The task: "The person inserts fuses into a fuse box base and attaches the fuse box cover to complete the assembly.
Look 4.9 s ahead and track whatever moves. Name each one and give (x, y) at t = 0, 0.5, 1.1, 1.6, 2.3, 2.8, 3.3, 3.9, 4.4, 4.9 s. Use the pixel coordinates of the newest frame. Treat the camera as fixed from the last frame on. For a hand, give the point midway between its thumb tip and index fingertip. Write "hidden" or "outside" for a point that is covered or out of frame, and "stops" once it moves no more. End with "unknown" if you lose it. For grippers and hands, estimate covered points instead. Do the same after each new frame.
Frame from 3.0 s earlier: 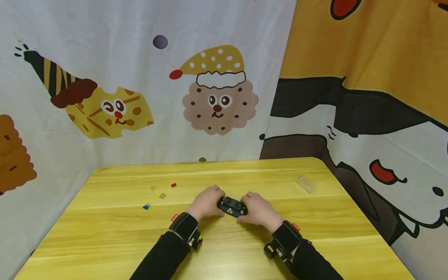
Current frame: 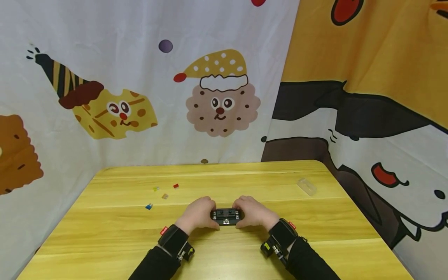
left hand: (219, 222) (201, 206) (174, 199) (158, 197) (146, 201) (148, 208) (148, 207) (148, 210) (149, 208) (151, 204)

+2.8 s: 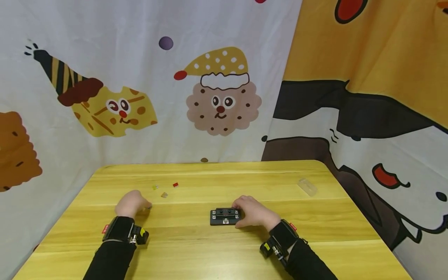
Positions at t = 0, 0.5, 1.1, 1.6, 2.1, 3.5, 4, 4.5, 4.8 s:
blue blade fuse: hidden hidden (151, 204) (150, 203) (152, 200) (211, 200) (220, 203) hidden hidden
left hand: (147, 207) (147, 206) (147, 208) (148, 207) (150, 203) (213, 203) (220, 202) (224, 203) (224, 202)

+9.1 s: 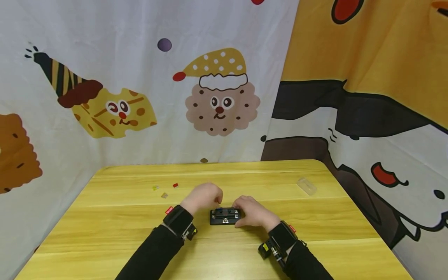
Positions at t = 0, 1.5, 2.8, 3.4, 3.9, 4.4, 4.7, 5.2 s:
left hand: (220, 206) (220, 207) (220, 201) (213, 197) (208, 202) (203, 204) (195, 201) (177, 200)

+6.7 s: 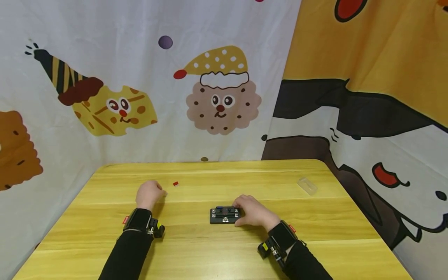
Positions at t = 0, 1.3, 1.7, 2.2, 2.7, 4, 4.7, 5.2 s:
tan blade fuse: hidden (166, 193) (170, 193) (174, 192) (178, 192) (214, 206) (230, 206) (231, 205)
left hand: (163, 194) (165, 196) (164, 196) (167, 194) (177, 194) (216, 207) (230, 207) (233, 206)

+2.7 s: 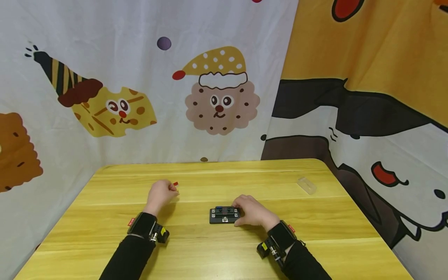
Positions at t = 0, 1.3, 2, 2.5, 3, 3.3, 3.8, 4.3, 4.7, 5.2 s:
tan blade fuse: (177, 192) (214, 206) (229, 206) (231, 205) (231, 206) hidden hidden hidden hidden hidden
left hand: (177, 194) (215, 207) (230, 207) stops

